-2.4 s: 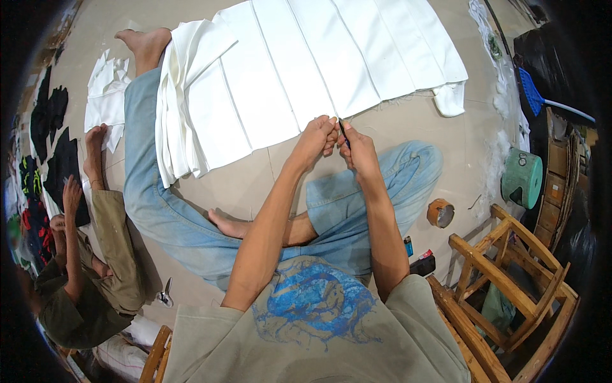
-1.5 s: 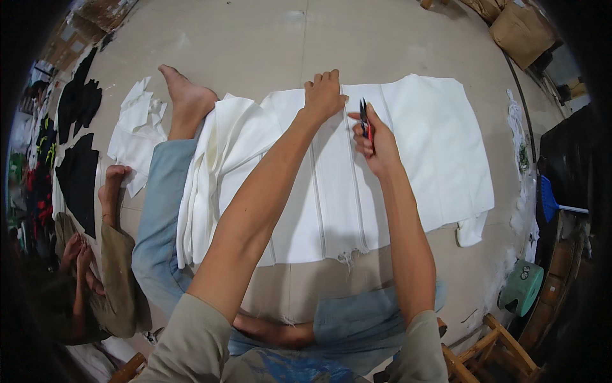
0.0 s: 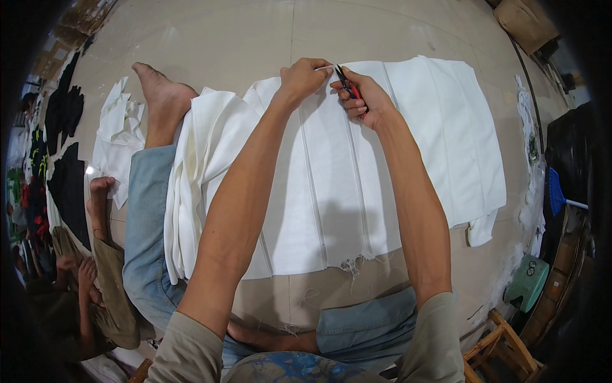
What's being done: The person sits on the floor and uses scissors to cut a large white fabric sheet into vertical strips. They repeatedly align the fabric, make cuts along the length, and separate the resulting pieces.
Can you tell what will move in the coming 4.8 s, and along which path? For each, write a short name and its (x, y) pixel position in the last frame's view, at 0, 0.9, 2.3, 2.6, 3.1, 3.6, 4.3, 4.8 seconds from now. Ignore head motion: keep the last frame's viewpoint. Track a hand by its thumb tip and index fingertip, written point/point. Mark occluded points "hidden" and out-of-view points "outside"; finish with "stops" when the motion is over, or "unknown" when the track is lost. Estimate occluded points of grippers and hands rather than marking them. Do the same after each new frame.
red and blue thread snips: (348, 84) (380, 167) (366, 174) (363, 173) (416, 232) (415, 243) (414, 259) (414, 259)
left hand: (332, 71)/(331, 70) (352, 143)/(345, 105) (353, 172)/(345, 130) (354, 172)/(347, 131) (337, 178)/(328, 141) (339, 180)/(330, 141) (342, 178)/(331, 142) (337, 179)/(331, 140)
right hand: (346, 67)/(335, 86) (382, 147)/(361, 167) (358, 156)/(355, 176) (363, 163)/(357, 184) (405, 233)/(413, 228) (350, 163)/(356, 153) (382, 148)/(381, 147) (352, 165)/(354, 158)

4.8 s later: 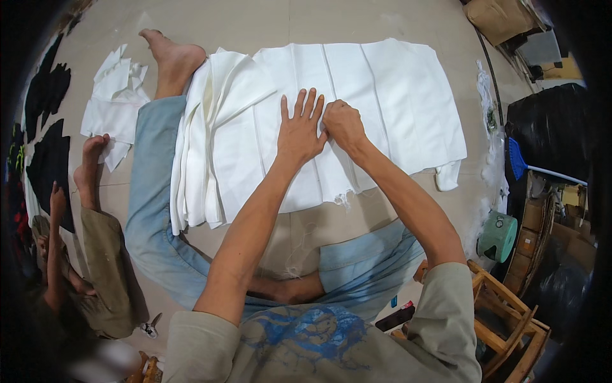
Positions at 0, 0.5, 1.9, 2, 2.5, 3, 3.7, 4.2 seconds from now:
left hand: (325, 128)/(321, 96) (330, 126)/(323, 96) (342, 115)/(327, 74) (341, 116)/(326, 75) unknown
right hand: (335, 119)/(337, 113) (361, 106)/(358, 107) (420, 242)/(412, 246) (422, 235)/(412, 238) (344, 108)/(352, 112) (369, 104)/(363, 110) (408, 181)/(399, 181) (443, 134)/(431, 135)

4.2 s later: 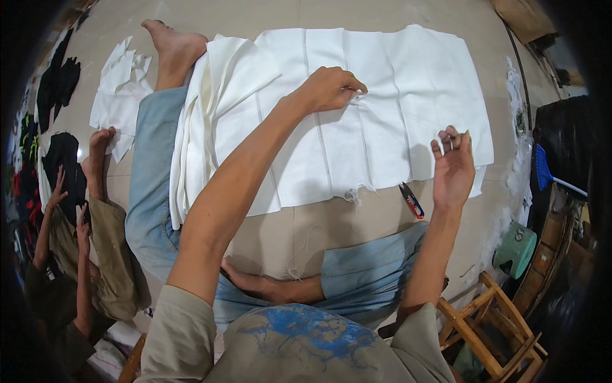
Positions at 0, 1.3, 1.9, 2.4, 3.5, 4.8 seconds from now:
large white fabric sheet: (333, 117) (334, 120) (343, 119) (336, 118) (352, 116) (352, 116)
left hand: (353, 94)/(361, 92) (355, 98)/(356, 96) (360, 97)/(361, 93) (359, 104)/(359, 95) (411, 169)/(427, 158) (364, 96)/(367, 71)
right hand: (470, 138)/(457, 138) (468, 121)/(459, 126) (382, 91)/(382, 78) (388, 90)/(381, 92) (473, 240)/(461, 241) (391, 102)/(377, 102)

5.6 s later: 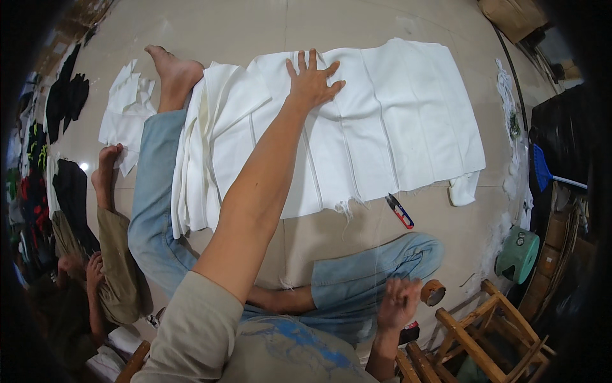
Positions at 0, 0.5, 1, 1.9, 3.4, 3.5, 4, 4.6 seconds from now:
large white fabric sheet: (328, 129) (325, 130) (320, 130) (313, 136) (316, 133) (321, 133) (307, 137) (313, 139)
left hand: (344, 85)/(336, 62) (343, 82)/(333, 58) (350, 153)/(331, 124) (349, 184)/(323, 147) (354, 190)/(330, 153) stops
right hand: (418, 286)/(407, 294) (444, 331)/(434, 336) (346, 124)/(366, 114) (349, 108)/(350, 119) (355, 122)/(363, 95) (363, 124)/(374, 116) (351, 77)/(361, 85) (318, 78)/(330, 84)

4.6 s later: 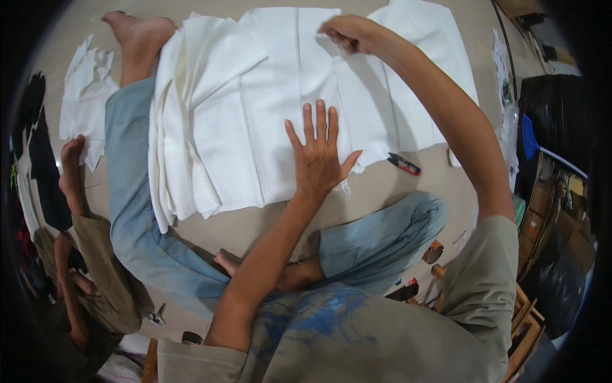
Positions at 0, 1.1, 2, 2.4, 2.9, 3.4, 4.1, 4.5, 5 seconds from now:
large white fabric sheet: (316, 96) (319, 96) (316, 100) (318, 95) (314, 98) (309, 100) (319, 98) (333, 100) (357, 104)
right hand: (318, 27)/(334, 34) (389, 72)/(400, 80) outside (431, 46)/(448, 69) outside outside outside (524, 97)/(513, 103) (504, 164)/(506, 171)

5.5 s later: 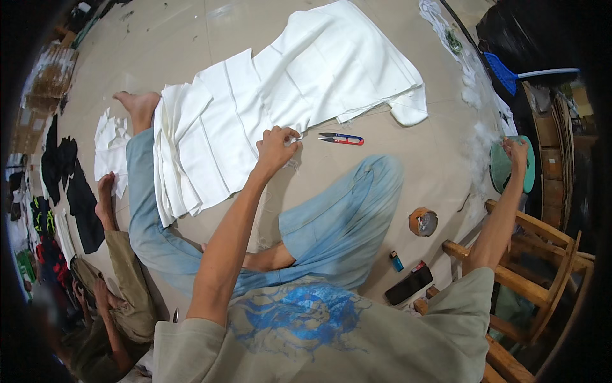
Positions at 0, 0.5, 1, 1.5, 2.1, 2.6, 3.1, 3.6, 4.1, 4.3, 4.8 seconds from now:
red and blue thread snips: (342, 139) (342, 139) (342, 139) (342, 139) (336, 138) (317, 146) (311, 144) (327, 157) stops
large white fabric sheet: (268, 105) (282, 98) (289, 95) (289, 95) (264, 106) (256, 112) (254, 111) (249, 109) (237, 108) (243, 105) (244, 107)
left hand: (301, 146)/(297, 139) (295, 142)/(290, 137) (463, 101)/(428, 62) (318, 34)/(298, 3) (289, 149)/(290, 135) (287, 156)/(291, 143) (286, 158)/(291, 144) (281, 151)/(280, 135) (297, 121)/(262, 103) (302, 125)/(267, 106) (307, 127)/(268, 107)
right hand: (513, 133)/(515, 142) (518, 91)/(523, 94) (463, 73)/(454, 60) (460, 121)/(462, 116) (343, 142)/(342, 134) (317, 141)/(315, 154) (314, 137)/(319, 156) (323, 139)/(336, 134) (254, 60)/(259, 71) (244, 51)/(250, 56) outside

